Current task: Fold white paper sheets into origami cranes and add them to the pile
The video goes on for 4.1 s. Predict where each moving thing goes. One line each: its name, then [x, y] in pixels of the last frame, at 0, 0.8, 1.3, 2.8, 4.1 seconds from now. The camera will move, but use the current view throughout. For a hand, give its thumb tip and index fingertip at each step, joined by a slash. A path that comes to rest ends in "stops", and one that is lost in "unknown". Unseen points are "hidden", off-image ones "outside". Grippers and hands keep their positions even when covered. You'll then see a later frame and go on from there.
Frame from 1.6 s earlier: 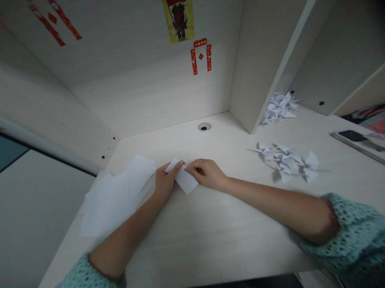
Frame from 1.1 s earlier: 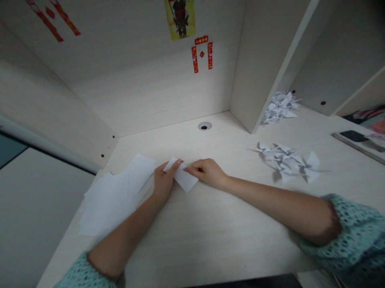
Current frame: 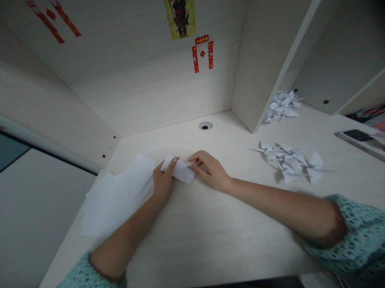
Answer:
small folded white paper sheet: [179, 170] [186, 162] [185, 161] [190, 155] [193, 156]
left hand: [176, 160]/[178, 158] [187, 169]/[179, 152] [186, 165]/[189, 164] [179, 161]/[180, 170] [183, 166]/[187, 171]
right hand: [190, 168]/[190, 166] [187, 174]/[186, 157] [188, 172]/[187, 157] [202, 153]/[199, 149] [202, 150]/[204, 151]

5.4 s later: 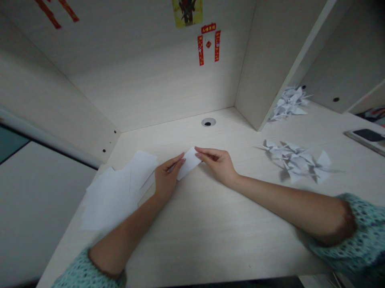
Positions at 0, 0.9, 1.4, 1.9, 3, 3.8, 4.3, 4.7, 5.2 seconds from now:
small folded white paper sheet: [189, 162] [189, 162] [190, 164] [192, 161] [192, 155] [192, 158] [192, 156] [189, 154] [189, 173]
left hand: [183, 161]/[183, 154] [184, 160]/[183, 156] [185, 161]/[185, 157] [184, 159]/[184, 155] [192, 164]/[191, 163] [194, 166]/[192, 174] [193, 164]/[192, 172] [192, 164]/[193, 166] [189, 162]/[189, 169]
right hand: [197, 155]/[195, 149] [197, 155]/[196, 150] [197, 155]/[197, 146] [187, 165]/[192, 170] [193, 158]/[202, 167] [201, 144]/[205, 151] [209, 137]/[206, 150] [195, 154]/[197, 163] [190, 164]/[194, 170]

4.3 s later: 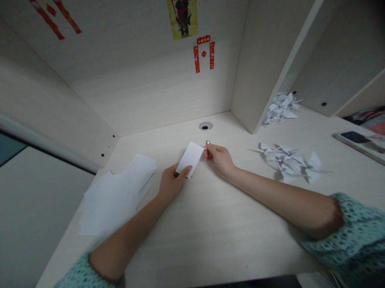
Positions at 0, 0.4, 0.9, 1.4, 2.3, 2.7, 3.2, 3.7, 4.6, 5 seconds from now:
small folded white paper sheet: [190, 159] [186, 157] [187, 176] [183, 176] [169, 166] [183, 172] [179, 173] [176, 170] [183, 173] [183, 174]
left hand: [191, 167]/[190, 175] [190, 167]/[191, 169] [187, 165]/[187, 172] [183, 162]/[186, 164] [166, 154]/[170, 155] [184, 163]/[185, 162] [177, 159]/[180, 159] [174, 158]/[177, 158] [189, 167]/[188, 167] [183, 163]/[183, 163]
right hand: [206, 141]/[203, 154] [193, 157]/[194, 165] [188, 167]/[192, 173] [185, 168]/[199, 178] [190, 177]/[194, 188] [187, 169]/[188, 170] [186, 172]/[188, 175] [187, 172]/[195, 178] [189, 171]/[193, 174] [188, 173]/[193, 175]

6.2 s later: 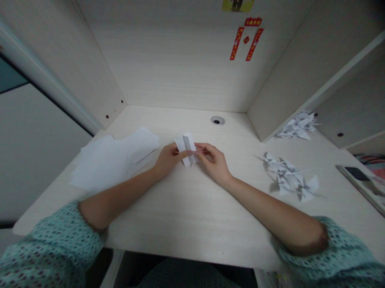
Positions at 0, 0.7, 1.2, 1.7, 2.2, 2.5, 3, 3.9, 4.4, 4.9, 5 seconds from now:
small folded white paper sheet: [187, 150] [187, 150] [194, 146] [203, 148] [197, 146] [197, 145] [197, 142] [193, 148] [193, 147] [194, 151] [194, 154]
left hand: [192, 152]/[193, 148] [191, 152]/[190, 155] [190, 150]/[190, 150] [186, 155]/[197, 146] [187, 153]/[189, 135] [190, 153]/[186, 139] [187, 149]/[186, 144] [184, 151]/[187, 148] [188, 153]/[189, 136] [191, 153]/[191, 147] [190, 152]/[190, 148]
right hand: [195, 153]/[194, 145] [195, 155]/[189, 150] [206, 143]/[204, 143] [210, 145]/[212, 139] [205, 146]/[203, 143] [207, 144]/[207, 140] [208, 144]/[204, 142] [194, 157]/[199, 136] [195, 155]/[196, 143] [193, 157]/[197, 139] [193, 158]/[198, 139]

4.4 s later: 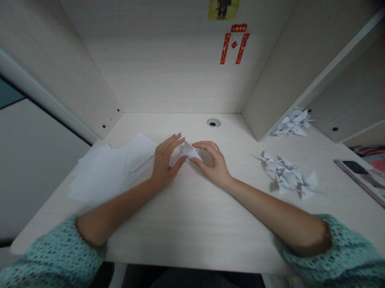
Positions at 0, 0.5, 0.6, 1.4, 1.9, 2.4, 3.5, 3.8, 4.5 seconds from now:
small folded white paper sheet: [190, 151] [191, 156] [191, 158] [187, 157] [189, 154] [191, 159] stops
left hand: [185, 158]/[185, 141] [188, 158]/[188, 152] [187, 157]/[187, 153] [182, 151]/[181, 154] [181, 149]/[180, 154] [192, 160]/[191, 161] [193, 161]/[192, 166] stops
right hand: [192, 159]/[193, 148] [190, 162]/[194, 144] [190, 162]/[194, 144] [187, 165]/[190, 151] [192, 156]/[193, 149] [195, 156]/[191, 146] [194, 155]/[192, 155] [193, 155]/[193, 157] [192, 156]/[196, 162]

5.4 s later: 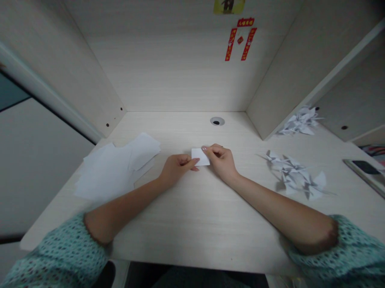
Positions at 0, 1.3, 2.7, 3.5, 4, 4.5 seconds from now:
small folded white paper sheet: [200, 157] [193, 149] [193, 150] [195, 159] [197, 161] [199, 162]
left hand: [199, 160]/[195, 170] [194, 155]/[194, 166] [194, 156]/[192, 169] [192, 154]/[193, 161] [196, 159]/[188, 170] [198, 160]/[188, 170]
right hand: [202, 149]/[202, 157] [196, 156]/[196, 158] [212, 143]/[212, 149] [197, 157]/[194, 146] [196, 158]/[194, 155] [198, 155]/[198, 158]

